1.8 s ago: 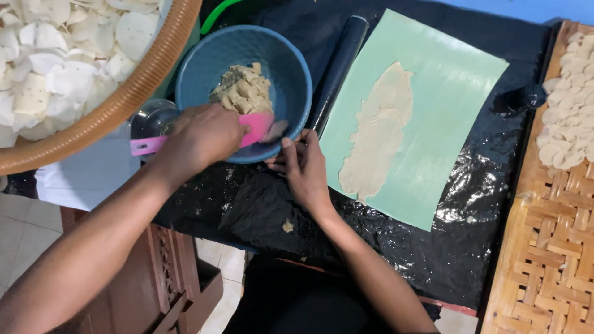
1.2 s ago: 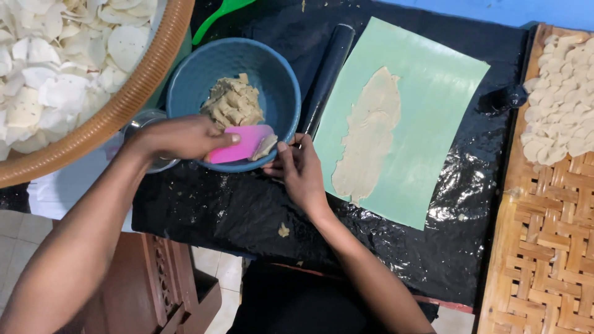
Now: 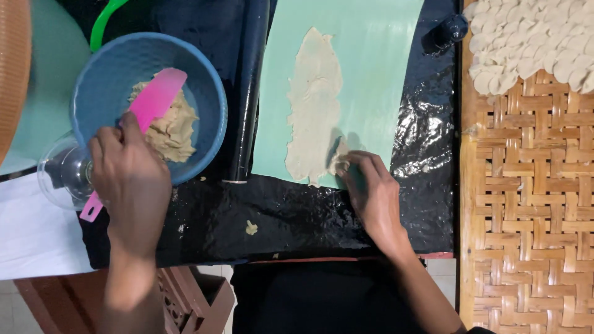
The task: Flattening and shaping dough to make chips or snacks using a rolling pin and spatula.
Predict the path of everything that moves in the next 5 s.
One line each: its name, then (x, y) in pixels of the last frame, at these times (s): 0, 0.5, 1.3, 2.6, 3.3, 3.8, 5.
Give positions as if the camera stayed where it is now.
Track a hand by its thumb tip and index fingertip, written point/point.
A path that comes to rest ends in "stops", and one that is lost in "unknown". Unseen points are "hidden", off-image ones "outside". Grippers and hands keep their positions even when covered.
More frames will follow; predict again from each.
pink spatula: (133, 130) (145, 110) stops
black rolling pin: (247, 85) (269, 88) (356, 155) (348, 182) (347, 121) (353, 118) (349, 130)
small lump of dough: (340, 160) (352, 161) (352, 161) (352, 161) (349, 152) (347, 151) (350, 147)
left hand: (145, 140)/(131, 122) (270, 150)/(255, 131) (306, 171)/(304, 133) (319, 195)/(329, 169) (344, 141)/(326, 96) (349, 134)/(338, 106) (356, 135)/(339, 89)
right hand: (340, 173)/(347, 159) (376, 195)/(407, 178) (427, 183)/(437, 169) (382, 208)/(388, 180) (378, 128)/(386, 98) (408, 72)/(419, 59) (389, 122)/(407, 92)

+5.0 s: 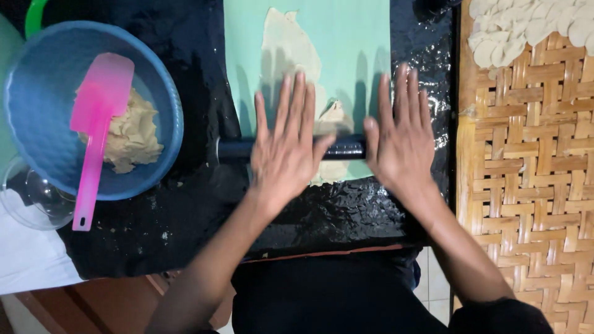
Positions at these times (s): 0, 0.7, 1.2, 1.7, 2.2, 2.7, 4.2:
black rolling pin: (317, 148) (313, 133) (310, 173) (308, 124) (312, 121) (315, 150) (308, 105)
left hand: (333, 135)/(306, 84) (329, 106)/(306, 59) (312, 190)/(309, 162) (328, 101)/(302, 59) (321, 105)/(313, 78) (307, 163)/(305, 136) (304, 125)/(300, 90)
right hand: (369, 116)/(388, 74) (363, 97)/(384, 57) (349, 186)/(379, 141) (355, 87)/(368, 49) (373, 50)/(381, 31) (358, 160)/(367, 138) (371, 14)/outside

